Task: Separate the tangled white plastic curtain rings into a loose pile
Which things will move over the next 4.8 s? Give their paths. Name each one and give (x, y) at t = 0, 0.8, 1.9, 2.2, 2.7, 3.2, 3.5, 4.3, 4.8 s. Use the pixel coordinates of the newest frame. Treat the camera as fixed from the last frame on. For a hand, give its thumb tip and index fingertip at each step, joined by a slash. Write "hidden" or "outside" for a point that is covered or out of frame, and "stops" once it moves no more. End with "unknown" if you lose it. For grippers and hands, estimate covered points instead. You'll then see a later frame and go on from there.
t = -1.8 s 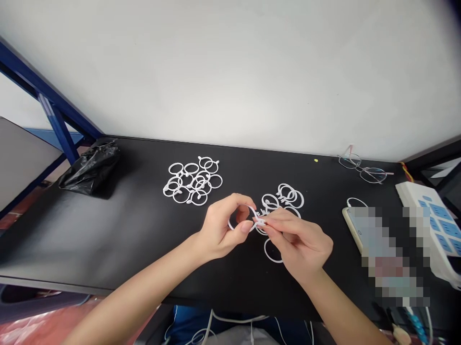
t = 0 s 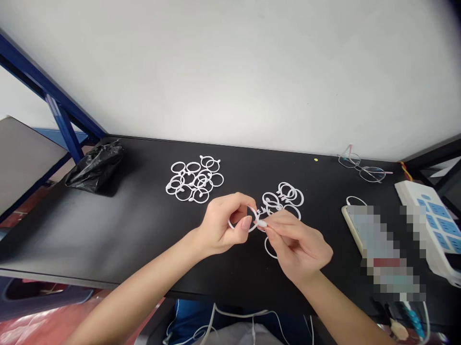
white plastic curtain ring: (243, 218) (221, 184) (221, 189) stops
white plastic curtain ring: hidden (273, 202) (259, 197) (257, 199) (249, 203) (243, 201) (247, 207) (242, 211) (238, 211)
left hand: (256, 220)/(254, 217) (229, 174)/(233, 183) (231, 175)/(225, 192) (231, 183)/(226, 198) (259, 203)/(257, 196) (257, 195)/(257, 199) (253, 192)/(255, 199) (247, 189)/(239, 206) (244, 192)/(236, 210)
right hand: (267, 230)/(266, 228) (266, 205)/(267, 205) (260, 207)/(259, 212) (257, 210)/(257, 214) (254, 213)/(252, 220) (248, 214)/(247, 213) (250, 216)/(245, 212) (247, 222)/(241, 215) (245, 222)/(239, 224)

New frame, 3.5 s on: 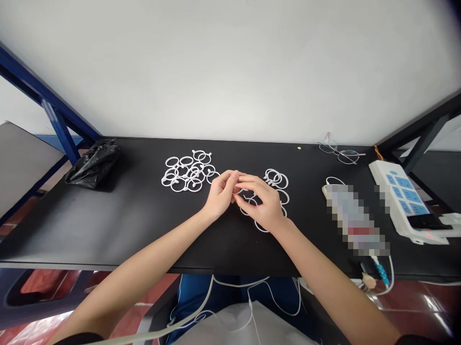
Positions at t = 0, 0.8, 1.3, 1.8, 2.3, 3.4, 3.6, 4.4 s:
white plastic curtain ring: (235, 187) (231, 192) (227, 191) (229, 193) (229, 193) (212, 170) (216, 174) (205, 173)
left hand: (240, 174)/(242, 181) (235, 174)/(229, 189) (232, 175)/(226, 192) (233, 178)/(226, 195) (232, 179)/(225, 196) (216, 169)/(216, 169) (216, 169)/(215, 170) (211, 165)/(212, 171)
right hand: (238, 194)/(233, 190) (235, 200)/(229, 192) (233, 199)/(228, 200) (237, 200)/(229, 202) (237, 199)/(229, 202) (236, 202)/(231, 196) stops

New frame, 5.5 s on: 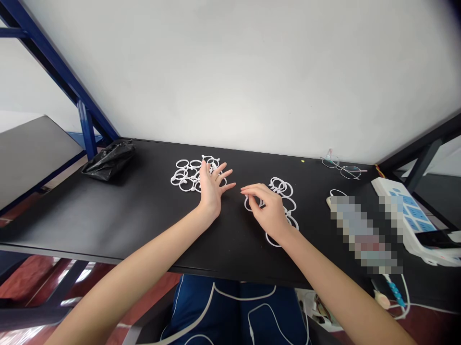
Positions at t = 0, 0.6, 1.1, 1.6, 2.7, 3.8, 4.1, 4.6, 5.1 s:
white plastic curtain ring: (252, 203) (252, 203) (258, 199) (258, 196) (244, 195) (246, 201) (247, 203) (247, 202) (245, 198)
left hand: (204, 160)/(209, 159) (243, 173)/(248, 180) (261, 188)/(271, 209) (258, 207)/(269, 202) (261, 199)/(255, 200) (262, 216)/(261, 208) (261, 218)/(258, 212) (260, 217)/(262, 207) (258, 208)/(260, 204)
right hand: (253, 193)/(241, 196) (254, 192)/(247, 194) (259, 191)/(258, 186) (259, 188)/(261, 186) (249, 195)/(246, 192) (248, 196)/(247, 200) (248, 197)/(248, 203) (250, 194)/(248, 200) (252, 194)/(244, 194)

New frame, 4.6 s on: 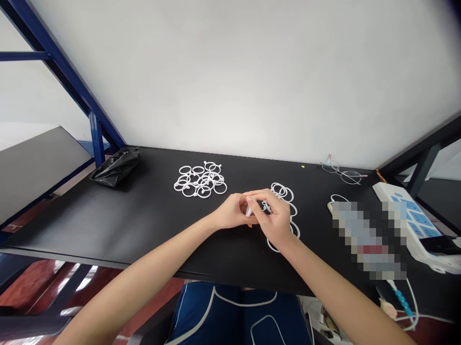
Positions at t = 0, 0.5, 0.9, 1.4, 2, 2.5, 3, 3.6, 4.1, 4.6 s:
white plastic curtain ring: (247, 207) (246, 203) (246, 204) (224, 181) (217, 180) hidden hidden hidden hidden hidden
white plastic curtain ring: hidden hidden hidden hidden hidden (258, 207) (258, 204) (255, 200) (253, 198) (248, 199)
left hand: (260, 222)/(262, 212) (259, 213)/(260, 209) (261, 213)/(255, 215) (227, 175)/(243, 181) (217, 177)/(232, 178) (227, 175)/(235, 181) (240, 184)/(242, 186) (258, 212)/(261, 191) (262, 211)/(261, 195) (260, 198)/(258, 202)
right hand: (251, 199)/(248, 205) (252, 199)/(244, 199) (253, 198)/(246, 203) (252, 194)/(248, 193) (246, 206)/(241, 201) (255, 205)/(244, 201) (256, 198)/(245, 197) (256, 198)/(247, 194) (255, 199)/(251, 196) (257, 195)/(253, 194)

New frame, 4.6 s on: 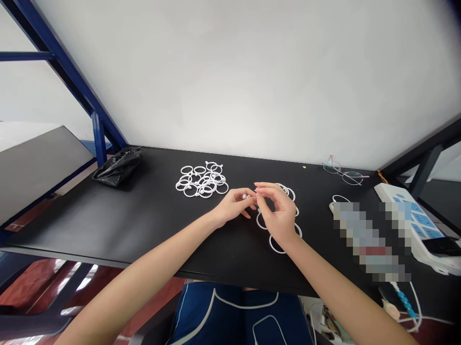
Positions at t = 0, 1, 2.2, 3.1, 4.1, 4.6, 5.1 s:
white plastic curtain ring: (250, 199) (252, 198) (253, 202) (239, 197) (244, 203) stops
left hand: (262, 199)/(260, 202) (262, 210)/(259, 198) (263, 205)/(262, 197) (249, 184)/(244, 186) (254, 194)/(254, 196) (254, 194)/(247, 207) (253, 187)/(242, 204)
right hand: (260, 195)/(255, 194) (252, 197)/(248, 192) (262, 192)/(259, 191) (249, 201)/(245, 200) (249, 202)/(250, 201) (255, 206)/(250, 209) (256, 199)/(253, 200)

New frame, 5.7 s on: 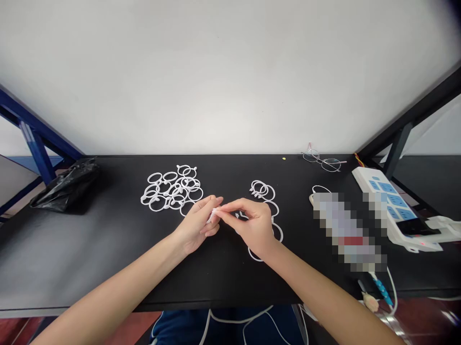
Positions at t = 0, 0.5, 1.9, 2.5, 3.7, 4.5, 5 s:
white plastic curtain ring: (212, 215) (211, 215) (195, 193) (191, 195) (195, 204) stops
white plastic curtain ring: hidden hidden (233, 219) (229, 213) (226, 199) (226, 207) (229, 205)
left hand: (224, 195)/(212, 213) (224, 198)/(212, 214) (196, 187)/(199, 187) (206, 191)/(208, 189) (228, 201)/(229, 216) (237, 220)/(231, 201) (237, 214)/(240, 201)
right hand: (219, 211)/(220, 212) (220, 210)/(219, 213) (230, 209)/(226, 212) (234, 206)/(227, 208) (228, 198)/(226, 195) (229, 199)/(230, 201) (232, 195)/(232, 198)

